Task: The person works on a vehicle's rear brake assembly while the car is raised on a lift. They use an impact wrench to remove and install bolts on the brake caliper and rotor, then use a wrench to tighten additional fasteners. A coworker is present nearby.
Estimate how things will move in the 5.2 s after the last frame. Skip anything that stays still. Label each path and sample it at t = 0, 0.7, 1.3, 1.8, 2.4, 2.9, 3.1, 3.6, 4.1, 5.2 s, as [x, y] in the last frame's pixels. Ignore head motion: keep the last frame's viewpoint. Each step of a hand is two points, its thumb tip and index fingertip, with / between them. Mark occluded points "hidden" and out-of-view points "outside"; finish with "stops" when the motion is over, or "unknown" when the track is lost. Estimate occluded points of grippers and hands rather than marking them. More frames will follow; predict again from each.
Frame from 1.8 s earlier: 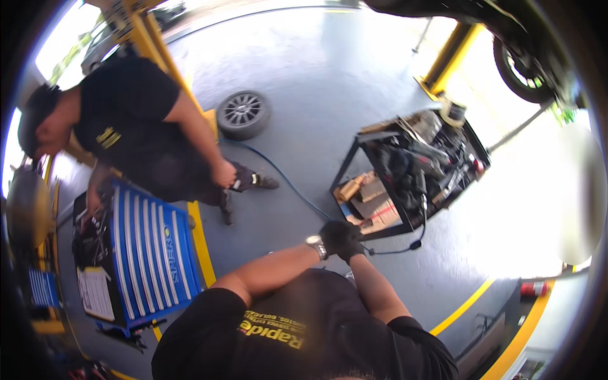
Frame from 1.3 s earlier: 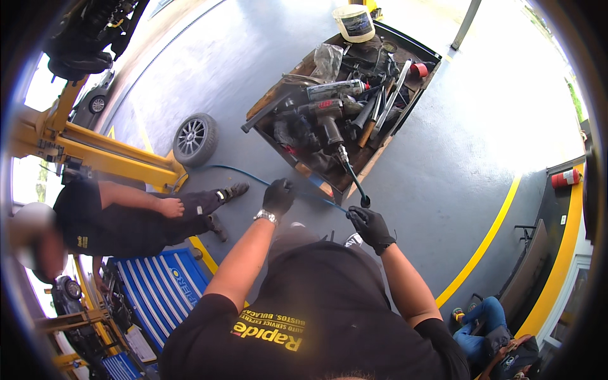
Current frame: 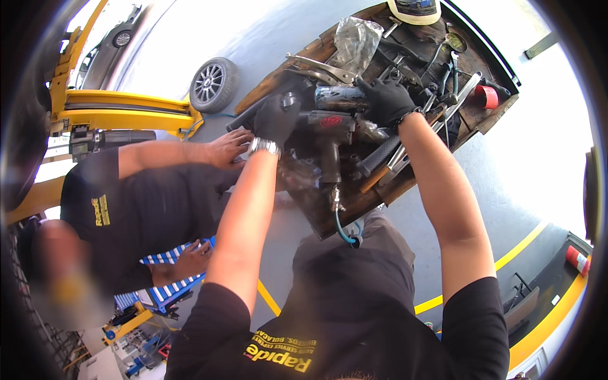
chrome socket: [289, 100] [267, 93] [305, 249] [306, 276] [307, 295] [313, 304] [316, 297] [354, 278] [375, 279] [383, 288]
grey and red air impact wrench: [328, 126] [328, 126] [328, 126] [328, 134] stops
spray can with red nozzle: [344, 97] [412, 64] stops
short impact wrench socket extension: [287, 131] [287, 131] [287, 131] [277, 137] [275, 144] [278, 135] stops
long steel bar tool: [410, 139] [410, 139] [410, 139] [410, 139] [410, 139] [410, 139] [410, 139] [410, 139] hidden [431, 156]
left hand: [297, 104]/[281, 100] [273, 97]/[262, 91] [298, 251]/[295, 241] [295, 280]/[297, 271] [291, 296]/[296, 289] [300, 300]/[308, 299] [302, 293]/[314, 290] [336, 270]/[351, 264] [358, 273]/[370, 264] [388, 281]/[380, 276]
right hand: [367, 107]/[362, 86] [425, 75]/[422, 48] [348, 250]/[340, 238] [317, 212]/[315, 200] [358, 194]/[354, 183] [352, 257]/[351, 232] [366, 270]/[361, 249] [456, 79]/[455, 70] [415, 133]/[408, 123] [451, 145]/[447, 123]

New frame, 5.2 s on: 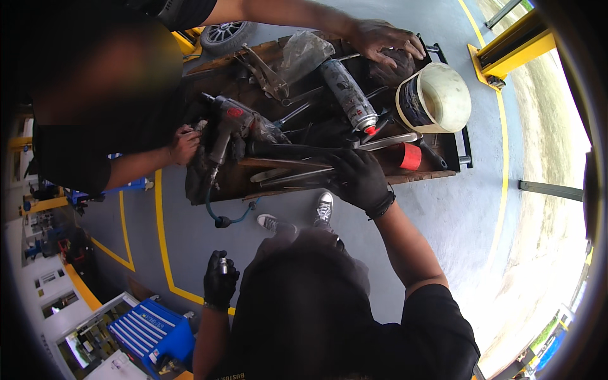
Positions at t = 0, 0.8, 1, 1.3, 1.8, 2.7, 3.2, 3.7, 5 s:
chrome socket: [223, 265] [223, 275] [225, 264] [224, 266] [225, 266] [167, 286] [109, 257] [100, 231] [139, 72]
axle nut with washer: hidden hidden hidden hidden hidden [174, 259] [118, 247] [91, 203] hidden
long steel bar tool: [299, 176] [284, 179] [284, 179] [289, 171] [246, 169] [246, 169] hidden hidden hidden
left hand: [230, 263]/[226, 255] [224, 269]/[225, 263] [230, 261]/[229, 254] [228, 262]/[225, 255] [218, 260]/[224, 255] [159, 281]/[164, 280] [106, 258]/[108, 249] [97, 229]/[99, 227] [141, 63]/[145, 66]
right hand: [327, 177]/[331, 156] [289, 175]/[280, 152] [282, 167]/[266, 146] [310, 159]/[287, 143] [273, 184]/[263, 181] [179, 264]/[172, 249] [117, 247]/[116, 241] [89, 201]/[92, 199] unknown

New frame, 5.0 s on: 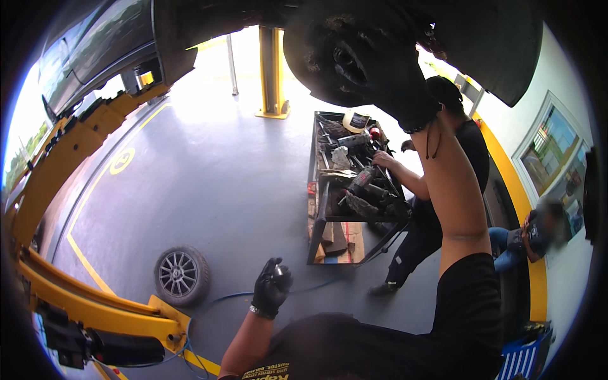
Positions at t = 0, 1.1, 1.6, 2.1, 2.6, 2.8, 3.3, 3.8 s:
chrome socket: [279, 272] [271, 256] [277, 259] hidden hidden hidden hidden hidden
left hand: [273, 262]/[278, 261] [272, 259]/[274, 257] [279, 263]/[281, 257] [324, 221]/[326, 211] [271, 217]/[269, 214] [264, 233]/[264, 233] [272, 224]/[275, 219] [261, 244]/[262, 243]
right hand: [330, 65]/[330, 37] [364, 72]/[357, 41] [366, 75]/[359, 38] [339, 209]/[327, 194] [271, 215]/[261, 216] [271, 231]/[264, 237] [356, 186]/[370, 174] [350, 70]/[362, 46]

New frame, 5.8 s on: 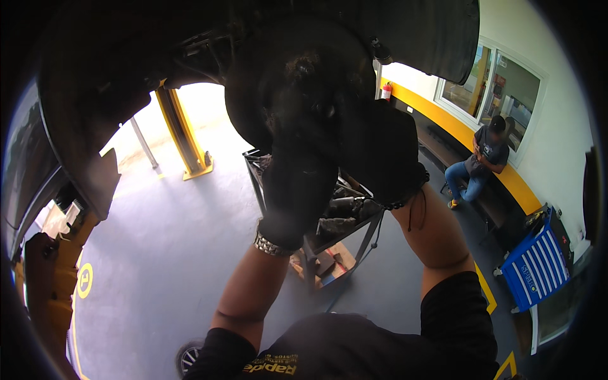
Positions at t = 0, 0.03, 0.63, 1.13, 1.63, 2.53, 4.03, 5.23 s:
chrome socket: hidden hidden [292, 158] [286, 199] [288, 250] [307, 283] hidden hidden
grey and red air impact wrench: [325, 197] [325, 197] [325, 197] [325, 197] [325, 197] [325, 197] [355, 213] [414, 296]
axle nut with washer: [325, 110] [325, 111] hidden hidden hidden [312, 102] stops
black tool cart: [318, 209] [318, 209] [318, 209] [318, 209] [318, 209] [323, 192] [315, 192] [315, 192]
short impact wrench socket extension: hidden hidden hidden hidden hidden hidden [310, 237] [300, 224]
left hand: [328, 153]/[303, 102] [326, 156]/[302, 105] [312, 148]/[284, 101] [300, 189]/[274, 151] [302, 249]/[282, 220] [309, 268]/[298, 262] [337, 243]/[329, 230] [318, 229]/[315, 235]
right hand: [313, 129]/[326, 81] [312, 131]/[326, 81] [308, 117]/[320, 72] [300, 116]/[300, 82] [280, 99]/[288, 83] [357, 180]/[358, 178] [364, 227]/[376, 215] [415, 301]/[409, 294]

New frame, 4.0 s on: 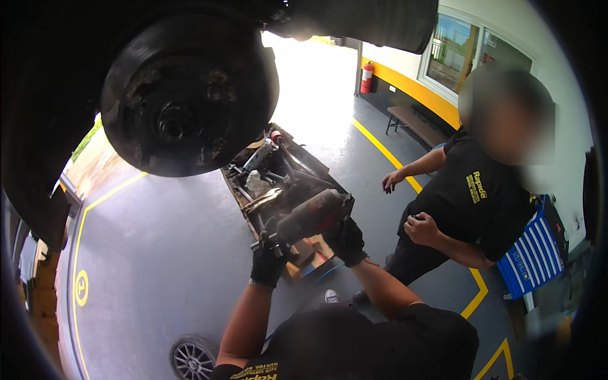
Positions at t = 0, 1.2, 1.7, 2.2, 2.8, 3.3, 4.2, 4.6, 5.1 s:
chrome socket: hidden hidden [288, 309] hidden hidden [320, 341] hidden hidden [275, 273]
grey and red air impact wrench: [312, 215] [385, 300] [361, 299] [314, 364] outside [373, 355] [295, 294] [295, 300] [310, 308]
short impact wrench socket extension: [261, 243] [261, 224] hidden hidden hidden hidden hidden hidden hidden
left hand: [292, 249]/[282, 235] [280, 229]/[279, 235] [293, 314]/[298, 270] [249, 361]/[280, 343] outside/[317, 372] [341, 340]/[329, 323] [242, 262]/[272, 257] [240, 262]/[264, 264] [258, 272]/[283, 262]
right hand: [324, 229]/[336, 216] [386, 306]/[381, 298] [362, 294]/[344, 297] [328, 349]/[309, 344] outside [373, 354]/[360, 346] [321, 308]/[300, 317] [333, 315]/[304, 317] [340, 342]/[318, 318]

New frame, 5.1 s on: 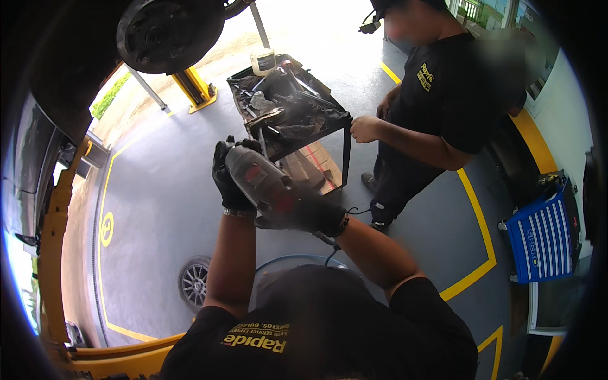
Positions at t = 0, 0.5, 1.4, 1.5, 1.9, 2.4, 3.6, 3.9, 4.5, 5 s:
chrome socket: [231, 142] [192, 62] [212, 24] [215, 20] [194, 25] [206, 20] [218, 10] [262, 2] [205, 18] [237, 10]
grey and red air impact wrench: [260, 180] [264, 115] [234, 46] [274, 49] [244, 44] [256, 38] [249, 22] [317, 24] [230, 40] [282, 36]
left hand: [221, 145]/[244, 138] [174, 74]/[218, 42] [153, 53]/[167, 30] [156, 80]/[176, 55] [170, 53]/[173, 52] [153, 62]/[166, 46] [182, 37]/[169, 36] [172, 32]/[172, 35] [167, 36]/[161, 47] [176, 39]/[164, 43]
right hand: [279, 218]/[271, 197] [312, 128]/[281, 122] [328, 52]/[277, 61] [316, 50]/[272, 61] [270, 49]/[236, 61] [284, 42]/[253, 65] [258, 60]/[262, 43] [313, 64]/[318, 47] [225, 56]/[236, 30] [305, 36]/[266, 30]

